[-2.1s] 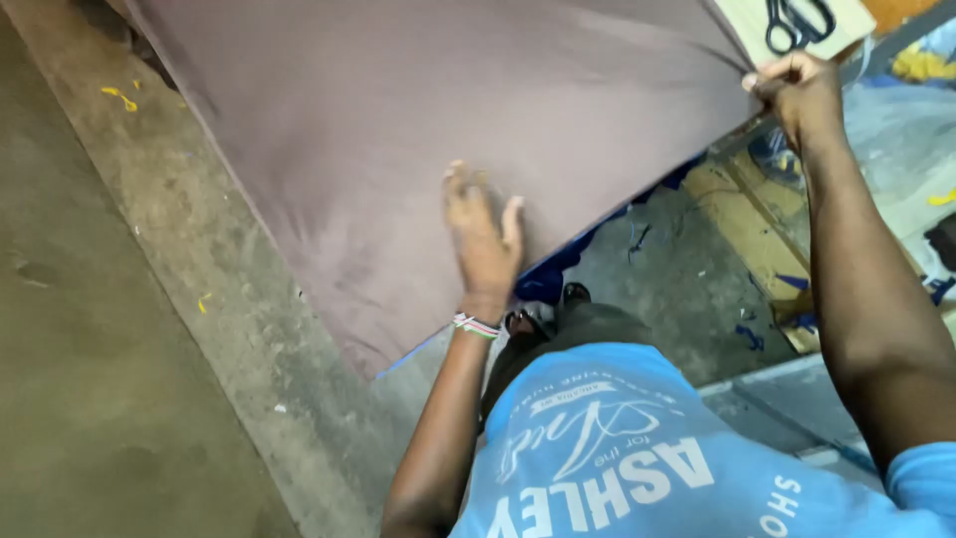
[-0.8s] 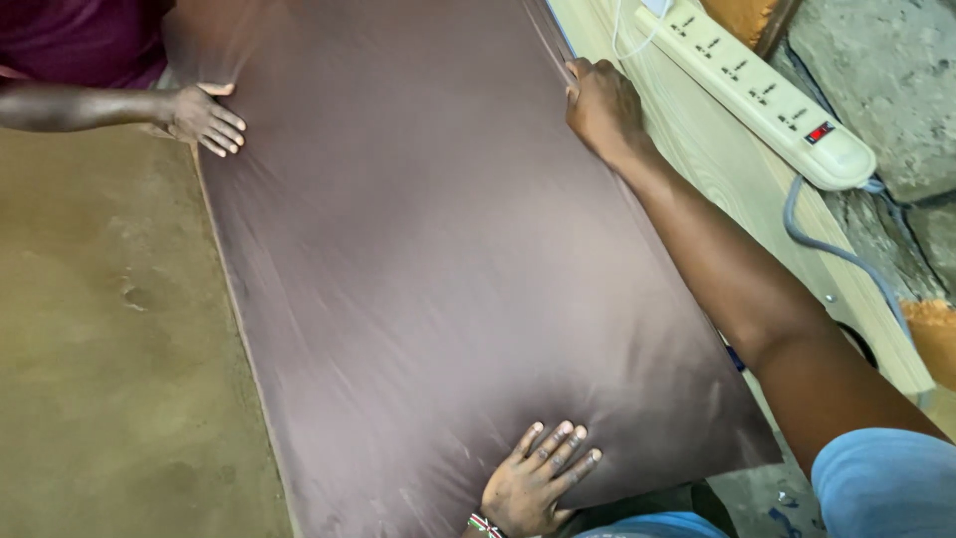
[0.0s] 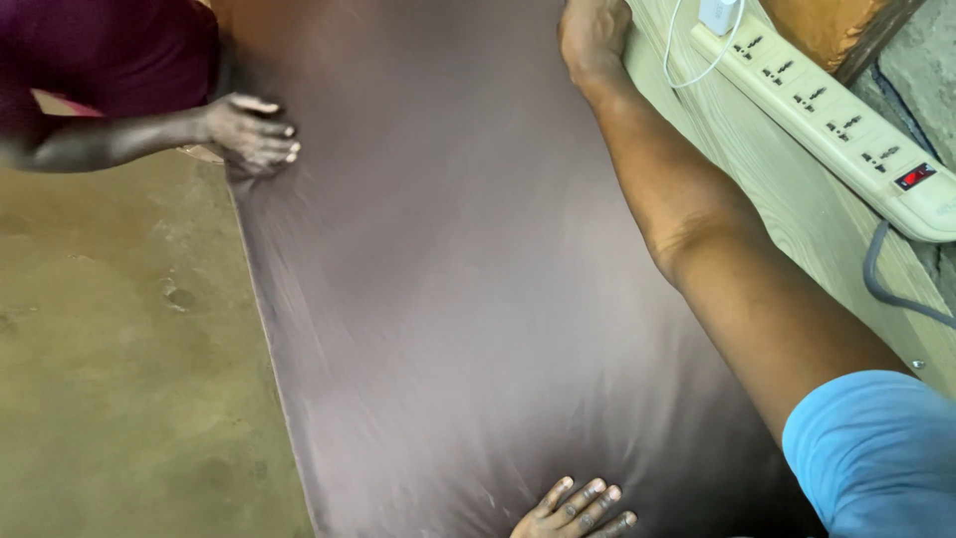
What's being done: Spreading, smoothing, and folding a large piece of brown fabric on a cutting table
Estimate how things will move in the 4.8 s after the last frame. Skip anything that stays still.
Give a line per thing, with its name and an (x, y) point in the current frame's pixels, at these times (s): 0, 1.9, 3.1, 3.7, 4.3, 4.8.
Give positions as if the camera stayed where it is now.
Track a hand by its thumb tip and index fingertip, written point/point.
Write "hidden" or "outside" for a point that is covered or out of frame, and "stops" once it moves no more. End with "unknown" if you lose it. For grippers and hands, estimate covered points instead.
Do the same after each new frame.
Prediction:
brown fabric sheet: (471, 254) (487, 381) (465, 354) stops
left hand: (608, 527)/(634, 514) (336, 537)/(302, 524) outside outside/(445, 518) outside/(464, 532) outside
right hand: (584, 15)/(579, 21) (691, 388)/(725, 374) (708, 524)/(743, 482) outside outside/(284, 510) (292, 519)/(276, 489)

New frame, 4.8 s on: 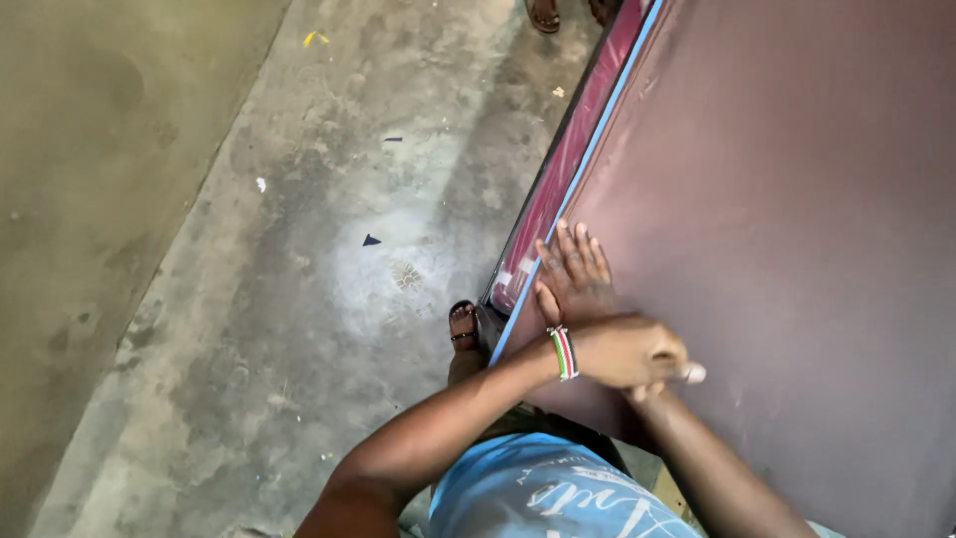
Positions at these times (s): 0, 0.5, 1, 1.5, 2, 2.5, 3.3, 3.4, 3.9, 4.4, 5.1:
left hand: (695, 367)/(678, 378) (666, 121)/(674, 68) (658, 140)/(654, 83) (600, 186)/(615, 145) (725, 384)/(737, 343) (755, 425)/(775, 389) (757, 440)/(781, 399) (760, 444)/(782, 403) (766, 453)/(781, 408) (768, 454)/(787, 411) (718, 497)/(732, 479)
right hand: (537, 285)/(539, 243) (523, 292)/(520, 258) (533, 295)/(532, 270) (580, 363)/(574, 332) (788, 413)/(802, 387) (828, 459)/(837, 432) (827, 473)/(837, 444) (826, 472)/(837, 444) (840, 472)/(843, 443) (835, 477)/(838, 455) (798, 489)/(803, 476)

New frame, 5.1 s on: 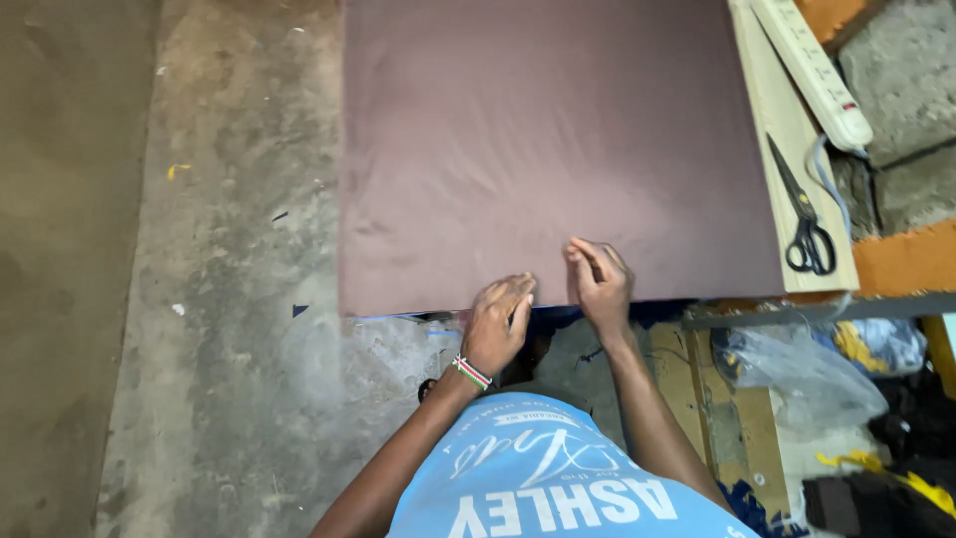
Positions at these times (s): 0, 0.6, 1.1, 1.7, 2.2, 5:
brown fabric sheet: hidden hidden outside outside outside (137, 280)
left hand: (532, 299)/(538, 281) (373, 357)/(399, 342) (374, 349)/(413, 350) (350, 346)/(368, 336) (313, 363)/(331, 353) unknown
right hand: (579, 258)/(572, 244) (388, 387)/(378, 394) (379, 384)/(376, 388) (354, 366)/(364, 377) (302, 378)/(305, 382) (353, 457)/(357, 442)

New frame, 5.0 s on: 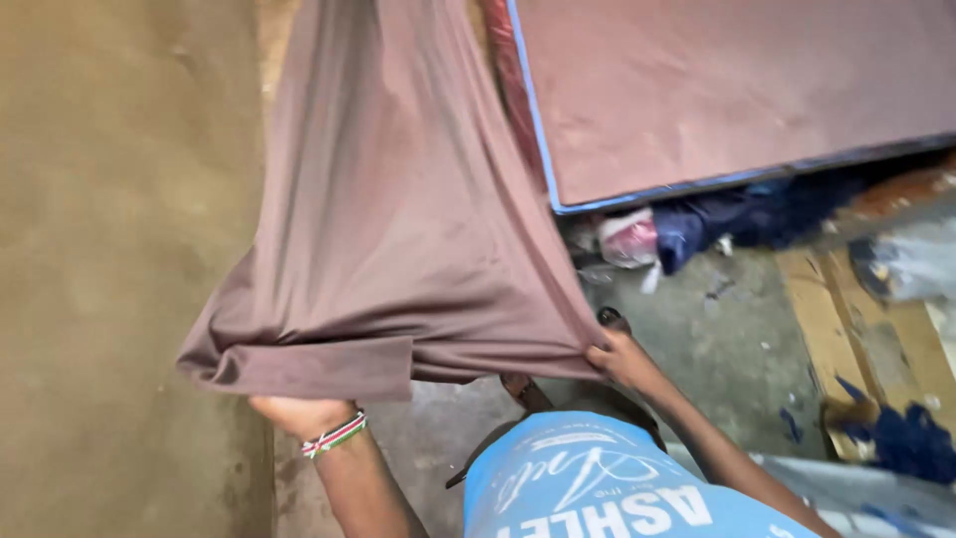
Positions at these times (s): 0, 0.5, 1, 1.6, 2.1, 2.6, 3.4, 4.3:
brown fabric sheet: (396, 202) (390, 188) (469, 135) (468, 178) (498, 188) (488, 161) (491, 129) (483, 85)
right hand: (586, 349)/(581, 339) (613, 346)/(606, 336) (507, 293)/(500, 273) (550, 249)/(522, 268) (554, 266)/(555, 264) (536, 315)/(554, 318) (533, 233)/(537, 229) (521, 230)/(514, 225)

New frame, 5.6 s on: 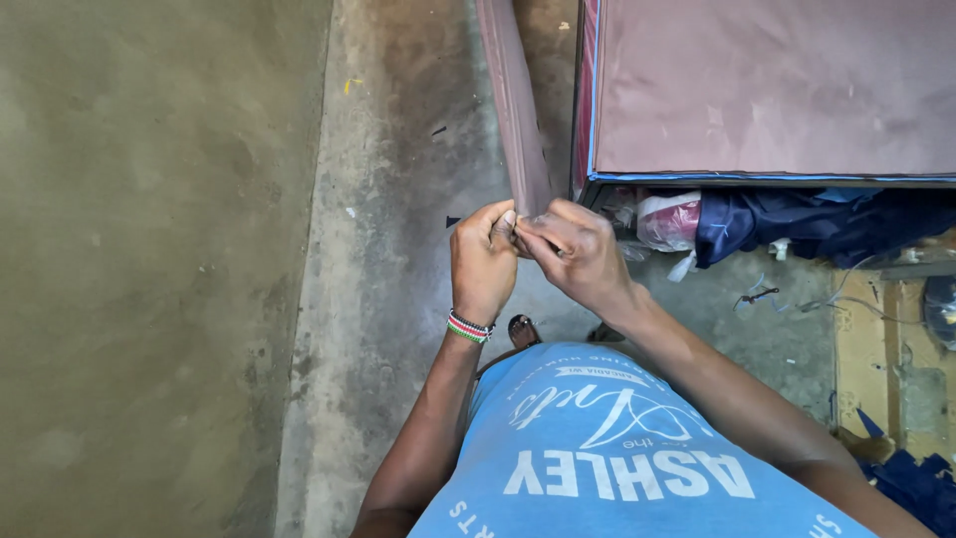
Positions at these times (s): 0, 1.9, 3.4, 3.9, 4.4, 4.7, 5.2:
brown fabric sheet: (511, 105) (272, 75) outside (851, 4) (838, 14) (831, 20) (872, 23)
left hand: (510, 209)/(525, 205) (0, 232)/(0, 234) (572, 129)/(571, 133) (580, 143)/(573, 150) (578, 154)/(570, 159) (577, 154)/(571, 161) (694, 108)/(683, 66)
right hand: (521, 229)/(522, 233) (602, 227)/(599, 228) outside outside outside outside outside

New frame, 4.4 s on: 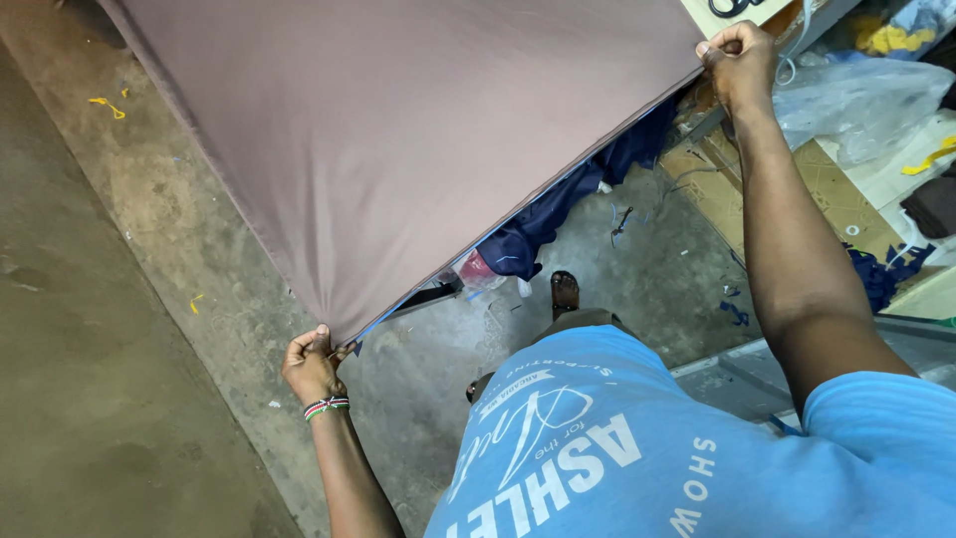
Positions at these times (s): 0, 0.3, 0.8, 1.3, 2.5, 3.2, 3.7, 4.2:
brown fabric sheet: (396, 112) (398, 115) (423, 103) (471, 147) (433, 74) (395, 71) (389, 71) (413, 53)
left hand: (322, 327)/(319, 336) (322, 326)/(321, 336) (350, 260)/(314, 239) (309, 309)/(303, 314) (335, 275)/(302, 259) (318, 299)/(312, 282) (317, 296)/(316, 281) (323, 291)/(331, 285)
right hand: (699, 46)/(709, 46) (700, 52)/(710, 46) (699, 45)/(711, 44) (704, 51)/(714, 53) (707, 46)/(719, 43) (714, 41)/(725, 41) (716, 49)/(714, 35) outside

